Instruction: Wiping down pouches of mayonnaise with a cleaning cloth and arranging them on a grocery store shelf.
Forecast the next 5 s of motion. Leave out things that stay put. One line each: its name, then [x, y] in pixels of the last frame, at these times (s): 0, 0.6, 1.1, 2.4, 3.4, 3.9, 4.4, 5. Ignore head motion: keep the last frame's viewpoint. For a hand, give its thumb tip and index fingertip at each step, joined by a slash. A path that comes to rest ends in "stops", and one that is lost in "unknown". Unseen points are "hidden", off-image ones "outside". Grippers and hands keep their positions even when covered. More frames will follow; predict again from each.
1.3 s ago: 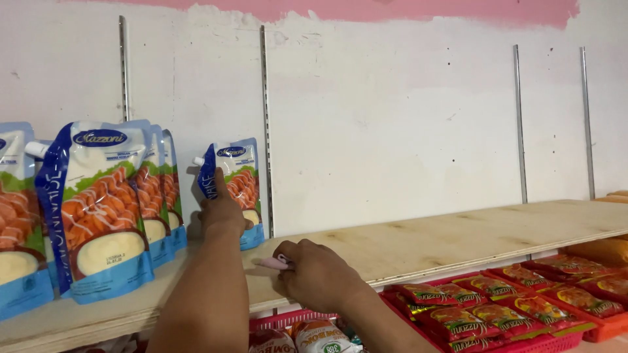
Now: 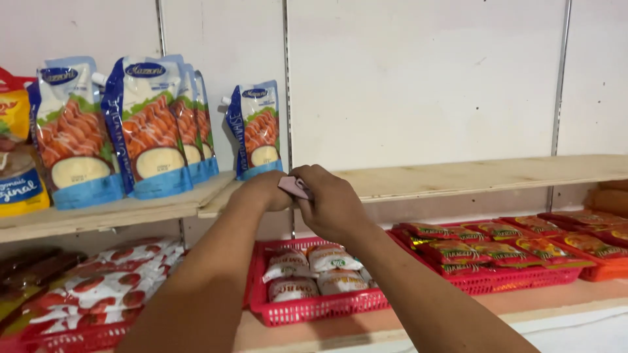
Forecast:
small pink cleaning cloth: [293, 186] outside hidden outside hidden hidden outside outside
left hand: [300, 198]/[289, 192] outside outside outside outside outside outside outside
right hand: [303, 196]/[297, 176] outside outside outside outside outside outside outside

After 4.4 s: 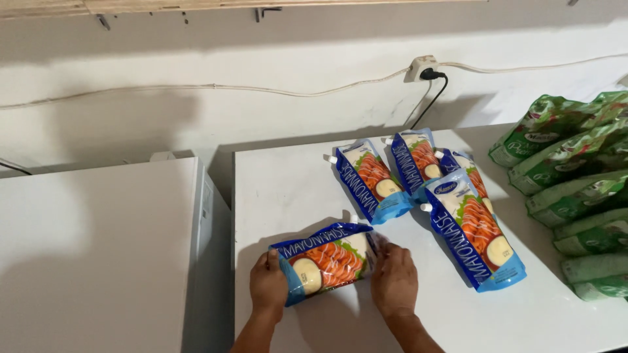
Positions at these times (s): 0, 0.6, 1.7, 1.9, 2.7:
small pink cleaning cloth: [378, 242] [378, 238] [295, 263] [275, 269] [326, 266]
blue mayonnaise pouch: [326, 262] [317, 263] [309, 269] stops
left hand: [273, 250]/[281, 254] [269, 255]/[273, 267] [314, 221]/[323, 228] [295, 224]/[305, 231] [306, 219]/[317, 223]
right hand: [377, 258]/[378, 250] [374, 242]/[387, 244] [307, 270]/[297, 257] [299, 261]/[288, 253] [325, 267]/[321, 262]

